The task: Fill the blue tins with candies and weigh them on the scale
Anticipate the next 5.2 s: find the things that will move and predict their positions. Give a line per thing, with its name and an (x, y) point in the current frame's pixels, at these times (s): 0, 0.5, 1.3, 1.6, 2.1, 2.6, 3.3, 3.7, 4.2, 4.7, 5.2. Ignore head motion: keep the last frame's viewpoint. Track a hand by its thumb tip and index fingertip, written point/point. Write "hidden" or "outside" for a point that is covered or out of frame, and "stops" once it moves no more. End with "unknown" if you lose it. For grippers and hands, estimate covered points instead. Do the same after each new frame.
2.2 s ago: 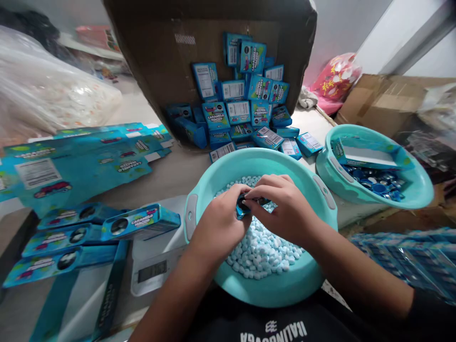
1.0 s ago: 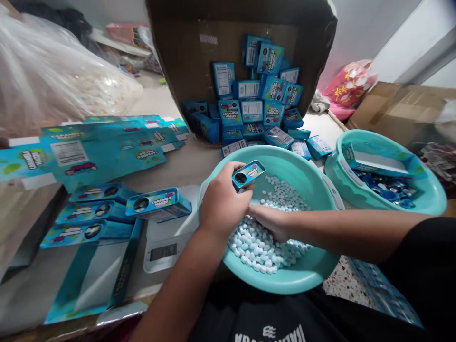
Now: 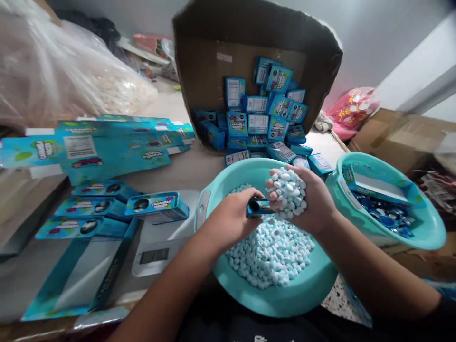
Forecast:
blue candy tin: (261, 207) (259, 212) (257, 212) (257, 212) (257, 213) (256, 209) (246, 197) (248, 198) (246, 200) (254, 204) (250, 201)
handful of pale blue candies: (287, 192) (277, 187) (274, 188) (271, 191) (262, 203) (257, 200) (254, 190) (248, 194) hidden hidden hidden
left hand: (259, 217)/(266, 202) (260, 223)/(272, 204) (259, 222)/(267, 204) (259, 221)/(266, 203) (261, 219)/(272, 200) (257, 218)/(262, 202) (252, 203)/(254, 185) (253, 203)/(255, 189) (250, 206)/(254, 193) (251, 214)/(260, 192) (248, 212)/(258, 192)
right hand: (285, 167)/(273, 172) (286, 156)/(277, 164) (286, 162)/(278, 171) (285, 165)/(276, 174) (286, 166)/(273, 177) (287, 170)/(262, 186) (265, 184)/(258, 185) (257, 190)/(250, 196) (249, 204)/(244, 202) (253, 217)/(249, 202) (251, 213)/(246, 210)

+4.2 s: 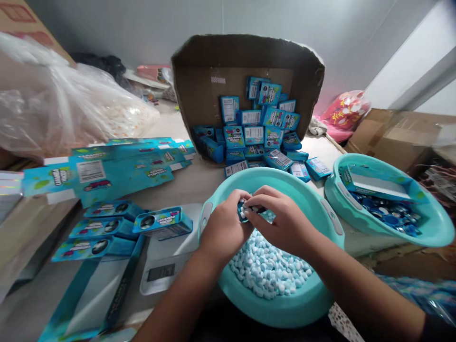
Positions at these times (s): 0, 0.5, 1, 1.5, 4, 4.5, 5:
blue candy tin: (247, 210) (254, 213) (250, 211) (249, 210) hidden hidden (264, 207)
right hand: (248, 213)/(244, 212) (254, 225)/(248, 211) (251, 222)/(246, 219) (254, 228)/(252, 217) unknown

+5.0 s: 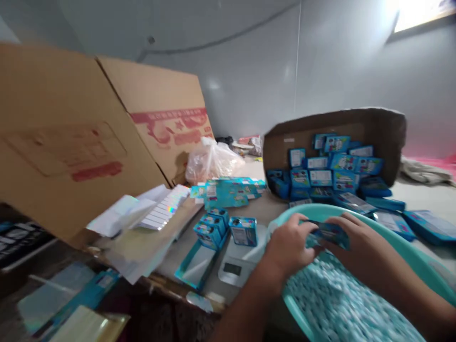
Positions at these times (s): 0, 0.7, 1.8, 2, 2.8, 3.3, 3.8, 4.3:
blue candy tin: (327, 235) (327, 241) (321, 234) (321, 235) (324, 233) (324, 236) (323, 234) (325, 245)
left hand: (324, 250)/(319, 228) (316, 248)/(317, 243) (309, 241)/(313, 236) (308, 242)/(309, 235) (310, 240)/(314, 229) (307, 242)/(311, 238) (309, 245)/(317, 233) (313, 258)/(316, 255)
right hand: (322, 234)/(322, 231) (316, 248)/(321, 233) (320, 242)/(318, 225) (321, 243)/(319, 226) (322, 240)/(321, 225) (322, 242)/(320, 226) (324, 239)/(321, 226) (328, 253)/(322, 242)

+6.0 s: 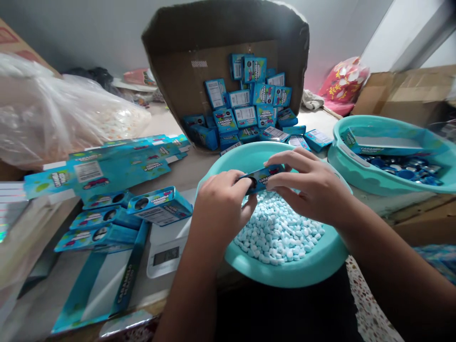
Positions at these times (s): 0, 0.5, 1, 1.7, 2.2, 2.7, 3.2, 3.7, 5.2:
left hand: (251, 194)/(251, 187) (247, 189)/(252, 187) (249, 188)/(254, 177) (248, 198)/(252, 194) (246, 198)/(257, 192) (251, 197)/(257, 178) (250, 193)/(257, 185) (257, 196)/(257, 179) (253, 202)/(252, 195)

